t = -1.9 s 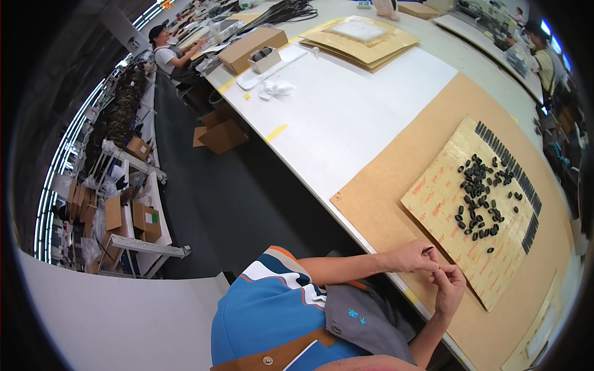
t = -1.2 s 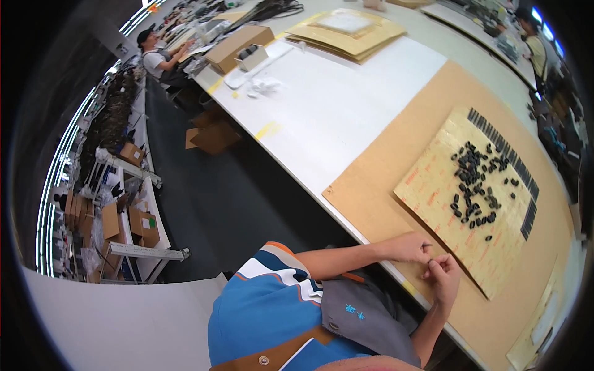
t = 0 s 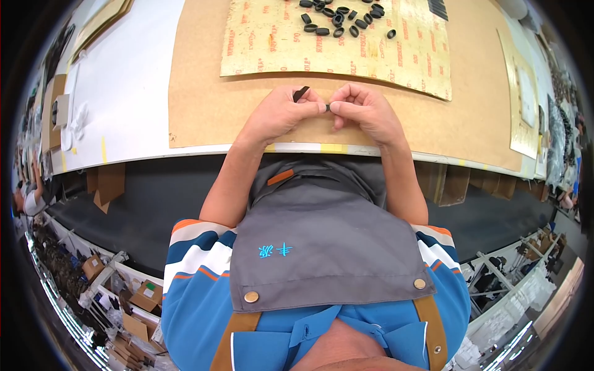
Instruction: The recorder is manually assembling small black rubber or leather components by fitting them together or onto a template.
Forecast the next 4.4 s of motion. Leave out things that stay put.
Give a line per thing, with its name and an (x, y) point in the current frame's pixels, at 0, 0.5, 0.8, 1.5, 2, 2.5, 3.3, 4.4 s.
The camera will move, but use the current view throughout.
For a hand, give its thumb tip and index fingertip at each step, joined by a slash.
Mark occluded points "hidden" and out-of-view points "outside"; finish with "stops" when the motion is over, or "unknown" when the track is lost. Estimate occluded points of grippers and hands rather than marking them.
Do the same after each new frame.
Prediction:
left hand: (324, 107)/(317, 113) (321, 105)/(316, 111) (321, 105)/(315, 111) (321, 107)/(315, 115) (322, 107)/(315, 113) (321, 109)/(314, 115) (324, 109)/(325, 105) (319, 74)/(340, 73)
right hand: (333, 106)/(333, 106) (342, 106)/(335, 98) (347, 104)/(336, 98) (335, 104)/(336, 103) (334, 104)/(337, 103) (333, 105)/(337, 104) (335, 103)/(335, 119) (323, 92)/(325, 94)

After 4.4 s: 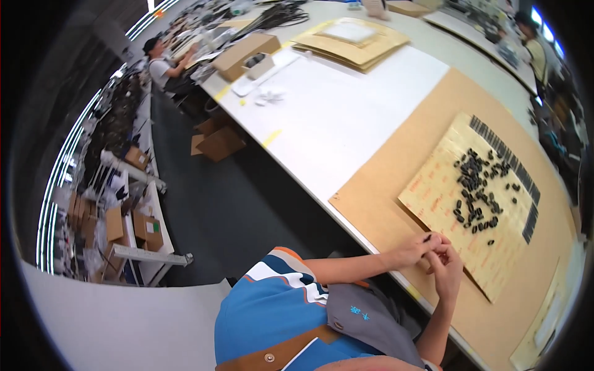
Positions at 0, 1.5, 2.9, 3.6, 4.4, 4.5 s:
small black strip: hidden (429, 247) (435, 262) (431, 261) stops
left hand: (439, 237)/(447, 244) (427, 244)/(426, 245) (429, 256)/(422, 258) stops
right hand: (432, 249)/(432, 251) (433, 249)/(432, 248) (437, 264)/(435, 260) stops

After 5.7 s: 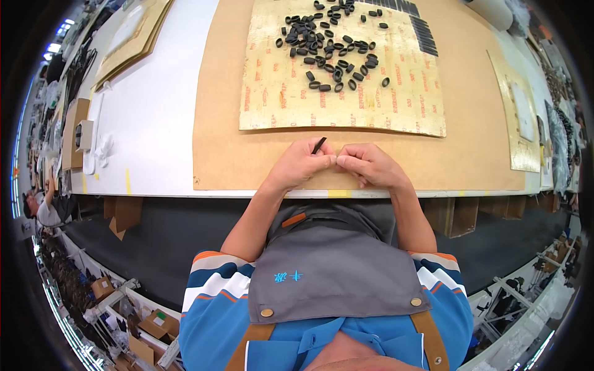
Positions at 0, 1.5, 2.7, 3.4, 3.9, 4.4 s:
small black strip: (318, 146) (335, 147) (345, 151) (342, 156) stops
left hand: (334, 160)/(330, 161) (329, 145)/(330, 146) (335, 151)/(332, 156) stops
right hand: (339, 160)/(343, 173) (341, 147)/(338, 147) (357, 153)/(348, 145) (350, 154)/(347, 152) stops

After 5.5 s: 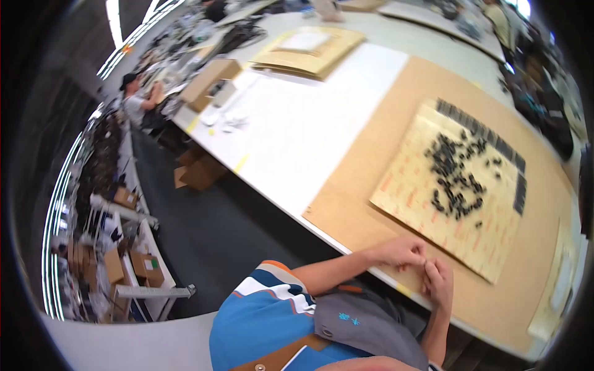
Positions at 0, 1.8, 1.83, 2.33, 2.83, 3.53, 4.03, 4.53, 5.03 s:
bunch of black strips: hidden (513, 204) (514, 205) (514, 207) (520, 217) (469, 197) (471, 206) (469, 207) (467, 210)
left hand: (424, 261)/(420, 262) (461, 265)/(476, 249) (460, 265)/(476, 250) (458, 261)/(471, 246) (460, 260)/(473, 243) (477, 202)/(482, 209) (479, 207)/(482, 215) (474, 193)/(480, 210) (477, 200)/(482, 208)
right hand: (428, 261)/(425, 272) (520, 200)/(517, 205) (521, 201)/(517, 205) (521, 207)/(520, 209) (525, 221)/(522, 221) (524, 211)/(522, 215) (523, 198)/(522, 202) (510, 203)/(509, 203) (524, 201)/(522, 203)

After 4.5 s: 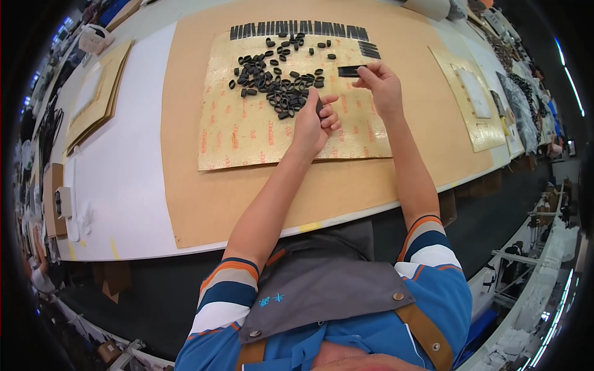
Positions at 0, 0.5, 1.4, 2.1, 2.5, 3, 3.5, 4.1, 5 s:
bunch of black strips: (318, 106) (318, 110) (327, 107) (329, 97) (336, 93) (320, 96) (316, 122) (283, 203) (251, 173)
left hand: (313, 90)/(334, 99) (321, 93)/(333, 96) (323, 87)/(342, 98) (340, 95)/(346, 98) (347, 93)/(351, 98) (330, 88)/(338, 97) (317, 107)/(326, 112) (291, 190)/(302, 192) (257, 159)/(269, 163)
right hand: (363, 70)/(363, 71) (380, 57)/(379, 61) (357, 77)/(357, 75) (385, 45)/(384, 53) (383, 42)/(383, 47) (383, 53)/(381, 54) (370, 77)/(373, 75) (386, 102)/(389, 102) (320, 156)/(313, 146)

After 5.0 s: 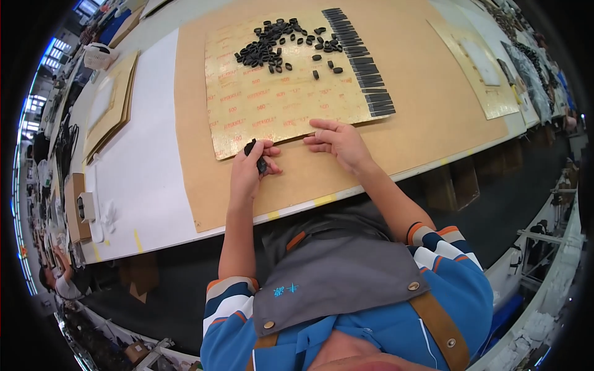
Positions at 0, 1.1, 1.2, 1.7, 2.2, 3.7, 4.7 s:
yellow printed board: (290, 79) (277, 90) stops
bunch of black strips: (255, 156) (293, 169) (293, 169) (286, 167) (286, 172) stops
small black strip: hidden hidden hidden (306, 158) (307, 168) (312, 169) (308, 173)
left hand: (259, 142)/(271, 145) (293, 155)/(308, 150) (293, 155)/(308, 150) (295, 157)/(305, 159) (303, 164)/(303, 174) (301, 173)/(300, 180) (302, 174)/(302, 178)
right hand: (319, 133)/(312, 125) (302, 171)/(300, 167) (303, 168)/(302, 165) (313, 156)/(312, 156) (311, 166)/(311, 166) stops

